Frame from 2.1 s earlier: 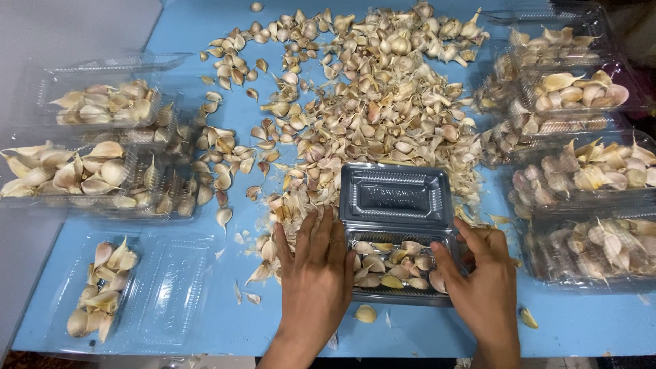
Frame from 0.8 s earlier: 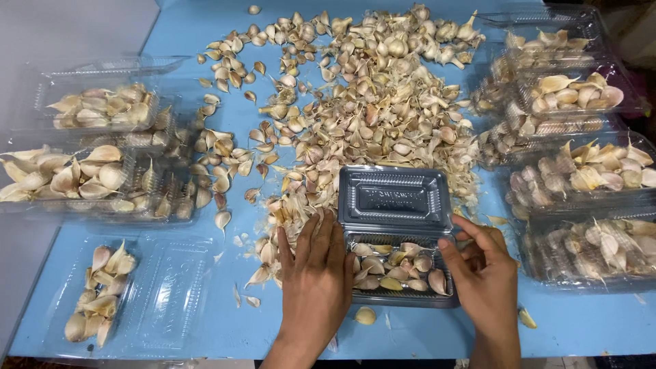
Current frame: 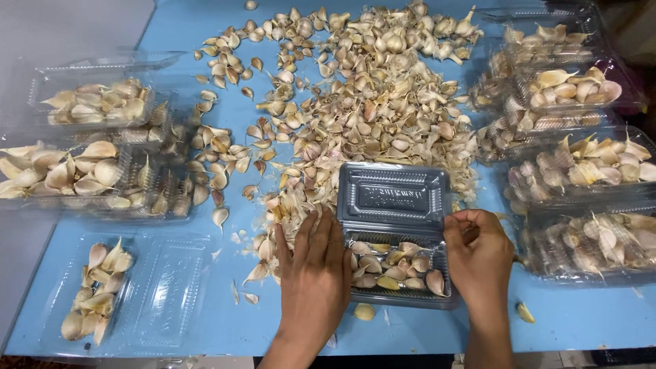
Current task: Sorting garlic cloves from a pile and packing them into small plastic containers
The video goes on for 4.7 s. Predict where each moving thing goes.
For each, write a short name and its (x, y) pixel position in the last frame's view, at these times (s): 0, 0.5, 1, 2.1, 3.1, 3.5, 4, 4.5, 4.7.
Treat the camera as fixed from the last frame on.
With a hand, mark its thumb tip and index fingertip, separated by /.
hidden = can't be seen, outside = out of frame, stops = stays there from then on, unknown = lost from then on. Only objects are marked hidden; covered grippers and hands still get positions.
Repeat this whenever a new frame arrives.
left hand: (345, 252)/(338, 220) (346, 228)/(330, 193) (348, 199)/(345, 193) (365, 204)/(385, 202) (410, 211)/(402, 213) (393, 211)/(409, 219) (409, 206)/(399, 214) (407, 180)/(395, 183) (411, 165)/(403, 166)
right hand: (449, 221)/(453, 222) (456, 222)/(468, 199) (467, 219)/(484, 205) (475, 214)/(474, 208) (458, 219)/(458, 214) (458, 220)/(459, 216) (450, 218)/(443, 213) (440, 226)/(448, 231) (441, 241)/(445, 243)

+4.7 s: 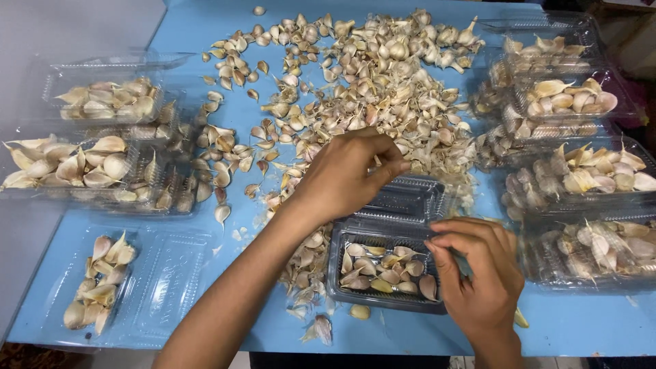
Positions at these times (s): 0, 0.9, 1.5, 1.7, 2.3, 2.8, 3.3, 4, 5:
clear plastic clamshell container of garlic cloves: (388, 263) (388, 264) (392, 266) (376, 285) (159, 316) (154, 305) (156, 297) (164, 291) (164, 291)
left hand: (406, 167)/(399, 168) (351, 215)/(345, 213) (358, 227)/(359, 225) (321, 240)/(323, 259) (76, 337)/(96, 329) (82, 346)/(93, 341) (74, 338)/(39, 328) (56, 332)/(25, 323) unknown
right hand: (433, 241)/(437, 243) (447, 235)/(445, 231) (460, 212)/(447, 215) (439, 219)/(424, 213) (223, 309)/(209, 274) (189, 321)/(184, 278) (186, 321)/(187, 272) (186, 342)/(197, 277) (315, 320)/(297, 272)

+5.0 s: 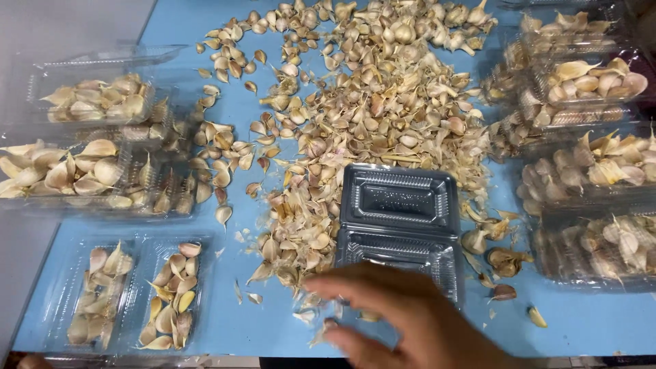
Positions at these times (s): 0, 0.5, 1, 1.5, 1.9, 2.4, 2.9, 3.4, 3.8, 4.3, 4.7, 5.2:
garlic bulb with stem: (278, 101) (278, 101) (278, 101) (278, 101) (276, 102) (273, 102) (270, 103) (351, 255) (392, 287) (394, 290) (390, 279) (401, 293)
right hand: (328, 335)/(306, 283) (363, 135)/(353, 115) (328, 158)/(321, 111) (319, 139)/(308, 107) (297, 108)/(268, 97) (309, 117)/(267, 99) (280, 115)/(257, 78) (374, 267)/(363, 234) (413, 295)/(399, 258) (415, 300)/(398, 259) (409, 287)/(396, 252) (399, 310)/(392, 262)

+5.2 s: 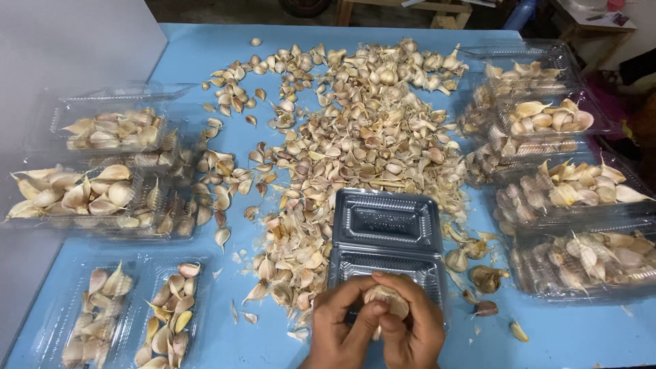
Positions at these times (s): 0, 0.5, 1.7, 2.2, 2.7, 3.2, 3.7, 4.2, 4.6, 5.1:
garlic bulb with stem: (385, 302) (375, 306) (326, 292) (337, 303) (339, 309) (339, 305) hidden hidden hidden hidden
yellowish garlic clove: hidden hidden (412, 289) (391, 287) (387, 291) (383, 300) (386, 298) (391, 295) (375, 285) (367, 273)
left hand: (383, 300)/(390, 287) (377, 308)/(387, 293) (321, 272)/(343, 272) (379, 301)/(369, 273) (376, 294)/(374, 288) (368, 291)/(368, 297) (368, 294)/(367, 300) (341, 289)/(342, 291) (347, 285)/(348, 282) (351, 280)/(352, 281)
right hand: (384, 317)/(378, 276) (390, 310)/(375, 281) (413, 298)/(407, 275) (392, 296)/(401, 270) (387, 302)/(394, 285) (386, 307)/(387, 293) (381, 304)/(388, 290) (388, 303)/(381, 278) (380, 299)/(378, 271) (389, 279)/(363, 253)

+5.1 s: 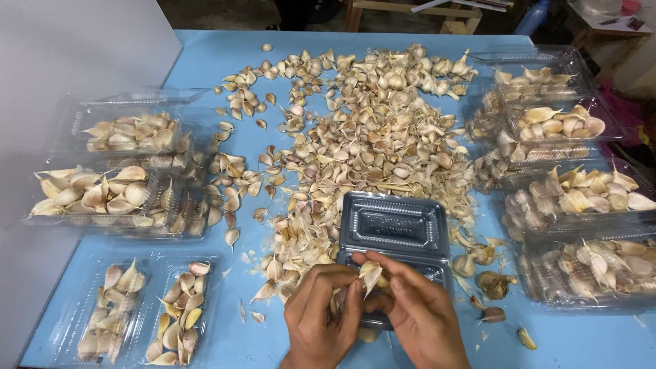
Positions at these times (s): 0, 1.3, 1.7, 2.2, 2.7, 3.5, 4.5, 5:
yellowish garlic clove: (372, 275) (396, 283) (397, 280) (385, 286) (407, 306) (391, 292) (392, 283) (366, 274)
left hand: (356, 281)/(357, 282) (311, 260)/(308, 265) (299, 265)/(304, 261) (383, 295)/(377, 292) (401, 307)/(396, 321) (376, 287)/(390, 288) (363, 306)/(360, 301) (335, 282)/(358, 264)
right hand: (393, 281)/(368, 255) (407, 280)/(385, 262) (408, 271)/(398, 268) (395, 286)/(394, 274) (420, 317)/(421, 322) (470, 294)/(472, 293) (384, 285)/(382, 252) (364, 278)/(360, 257)

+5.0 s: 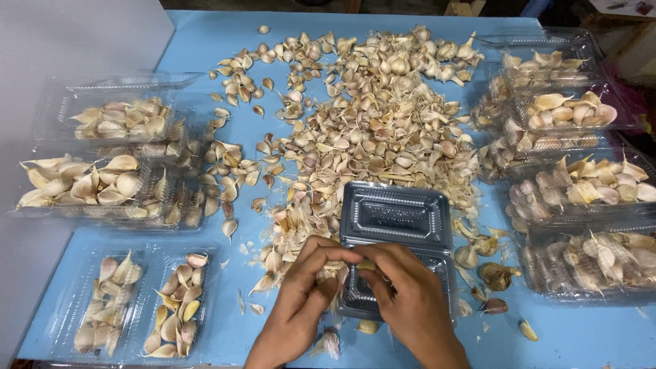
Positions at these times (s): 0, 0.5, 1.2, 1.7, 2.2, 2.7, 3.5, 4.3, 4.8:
garlic bulb with stem: hidden (363, 278) (379, 283) (409, 307) (427, 283) (435, 277) hidden (400, 294) (424, 275)
small garlic clove: hidden hidden hidden (366, 292) (370, 281) (373, 278) (382, 287) stops
left hand: (334, 276)/(358, 257) (364, 287)/(359, 260) (385, 298)/(371, 270) (379, 304)/(390, 285) (372, 286)/(389, 266) (370, 280)/(389, 258) (386, 302)/(377, 279) (376, 287)/(392, 273) (375, 283)/(377, 278)
right hand: (364, 270)/(360, 249) (385, 293)/(381, 261) (414, 294)/(403, 280) (440, 284)/(420, 286) (466, 273)/(445, 265) (467, 266)/(447, 262) (418, 290)/(407, 271) (417, 288)/(400, 278) (440, 273)/(425, 261)

